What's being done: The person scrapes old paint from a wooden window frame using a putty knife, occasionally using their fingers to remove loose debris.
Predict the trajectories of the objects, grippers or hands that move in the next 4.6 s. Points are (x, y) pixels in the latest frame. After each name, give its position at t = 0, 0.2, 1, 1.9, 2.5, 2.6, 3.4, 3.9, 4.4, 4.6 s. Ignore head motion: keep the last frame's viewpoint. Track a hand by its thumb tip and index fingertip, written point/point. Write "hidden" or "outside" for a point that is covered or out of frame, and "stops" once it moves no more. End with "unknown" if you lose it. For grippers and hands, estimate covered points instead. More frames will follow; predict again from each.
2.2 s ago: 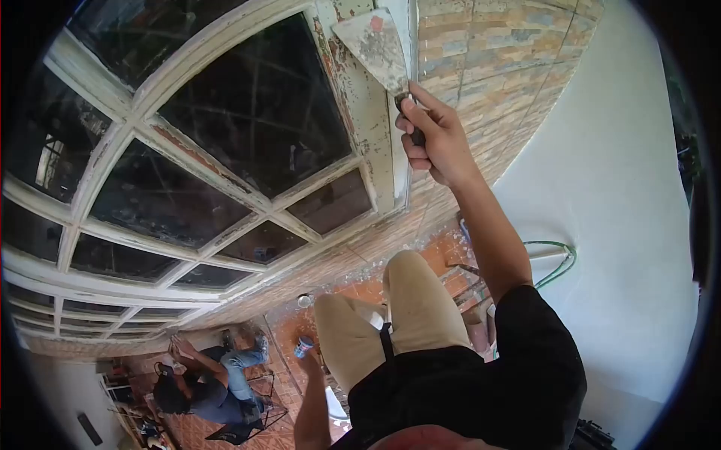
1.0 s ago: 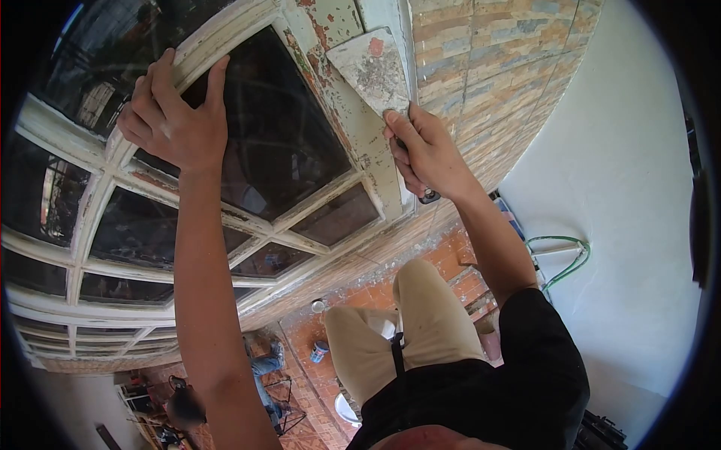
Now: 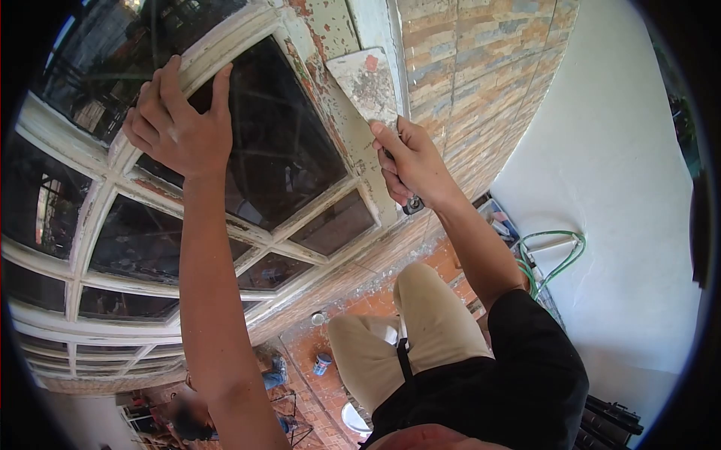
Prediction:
metal putty knife with black handle: (383, 117) (368, 99) (363, 108) (356, 99) (368, 111) (369, 101) (372, 101) (373, 97) (359, 94) (367, 108)
right hand: (376, 125)/(382, 148) (360, 107)/(372, 133) (351, 106)/(353, 95) (337, 92)/(344, 92) (349, 103)/(356, 99) (350, 96)/(356, 91) (352, 101)/(358, 78) (354, 95)/(359, 75) (335, 88)/(338, 71) (346, 106)/(349, 95)

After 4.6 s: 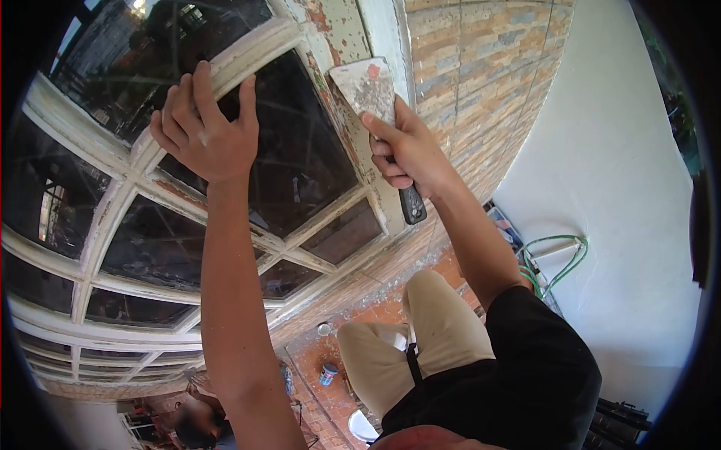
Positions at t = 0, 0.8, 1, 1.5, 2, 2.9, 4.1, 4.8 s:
metal putty knife with black handle: (382, 118) (373, 129) (371, 118) (375, 128) (378, 141) (353, 131) (378, 108) (368, 100)
right hand: (363, 116)/(365, 107) (357, 131)/(358, 115) (354, 120)/(355, 98) (360, 130)/(364, 101) (365, 149)/(371, 117) (363, 137)/(339, 85) (363, 107)/(378, 81) (346, 90)/(355, 68)

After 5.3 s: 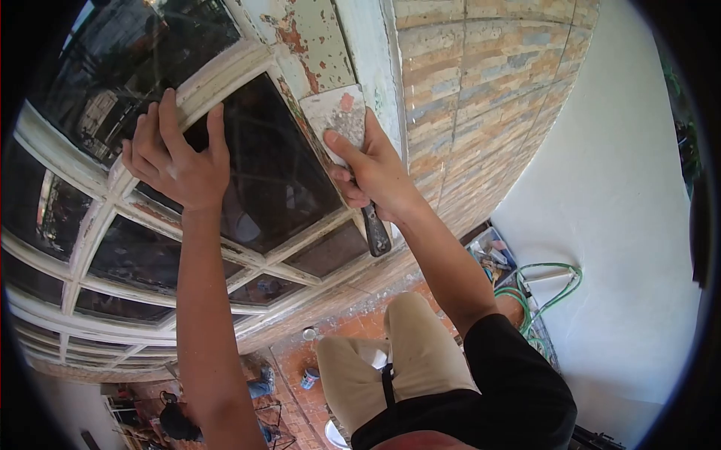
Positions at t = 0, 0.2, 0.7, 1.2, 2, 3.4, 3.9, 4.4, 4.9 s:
metal putty knife with black handle: (350, 146) (338, 126) (349, 150) (345, 134) (345, 131) (318, 173) (289, 174) (311, 169) (332, 143)
right hand: (328, 134)/(333, 111) (310, 105)/(321, 89) (327, 134)/(333, 116) (320, 121)/(331, 102) (316, 114)/(323, 102) (306, 140)/(310, 144) (297, 136)/(289, 144) (309, 136)/(310, 137) (313, 115)/(324, 102)

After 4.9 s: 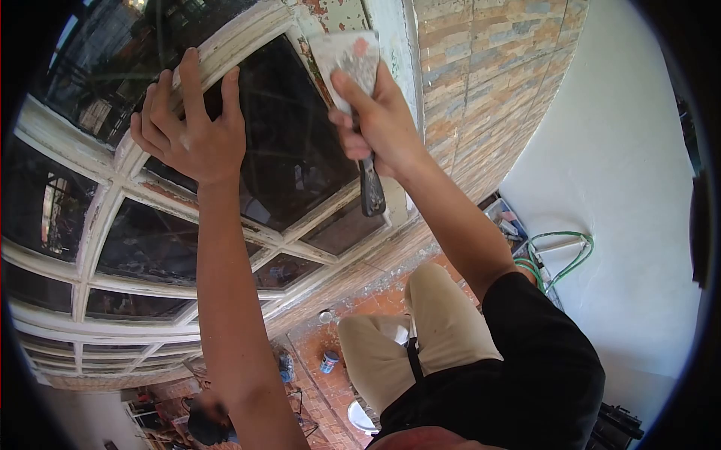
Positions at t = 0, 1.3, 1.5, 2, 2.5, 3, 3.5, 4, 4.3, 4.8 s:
metal putty knife with black handle: (356, 101) (341, 133) (341, 134) (406, 244) (427, 324) (443, 319) (439, 313) (437, 311) (446, 303) (428, 152)
left hand: (238, 68)/(200, 52) (237, 67)/(199, 52) (238, 67)/(200, 52) (238, 68)/(200, 51) (236, 69)/(198, 53) (230, 72)/(191, 54) (239, 303)/(227, 299) (348, 400)/(347, 403) (292, 346)/(264, 334) (325, 249)/(298, 219)
right hand: (337, 72)/(344, 63) (335, 94)/(338, 99) (340, 92)/(339, 97) (401, 231)/(406, 212) (420, 327)/(419, 311) (441, 328)/(444, 305) (440, 323)/(439, 302) (439, 318)/(432, 309) (441, 306)/(439, 293) (447, 156)/(427, 154)

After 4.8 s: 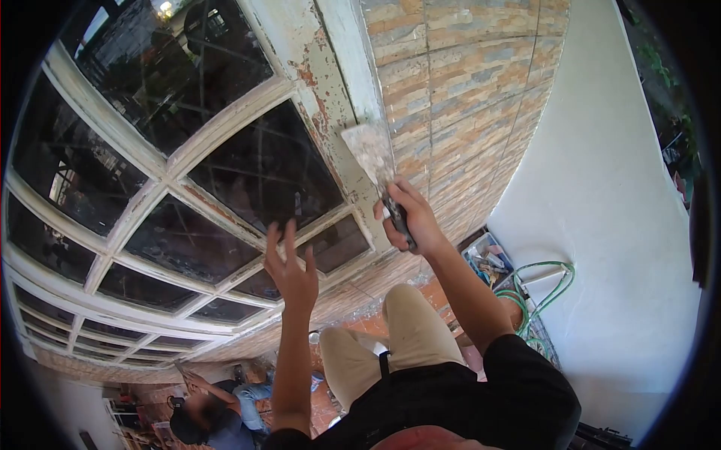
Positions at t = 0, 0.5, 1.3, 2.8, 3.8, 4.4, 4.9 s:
metal putty knife with black handle: (382, 182) (368, 172) (359, 156) (361, 166) (364, 160) (365, 166) (364, 168)
left hand: (309, 251)/(291, 225) (349, 170)/(360, 153) (337, 151)/(347, 133) (345, 161)/(362, 140) (344, 155)/(365, 133) (347, 159)/(365, 138) (349, 161)/(365, 142)
right hand: (395, 185)/(382, 184) (387, 168)/(372, 170) (375, 175)/(363, 159) (375, 184)/(366, 169) (375, 178)/(368, 163) (377, 184)/(371, 169) (378, 186)/(370, 171)

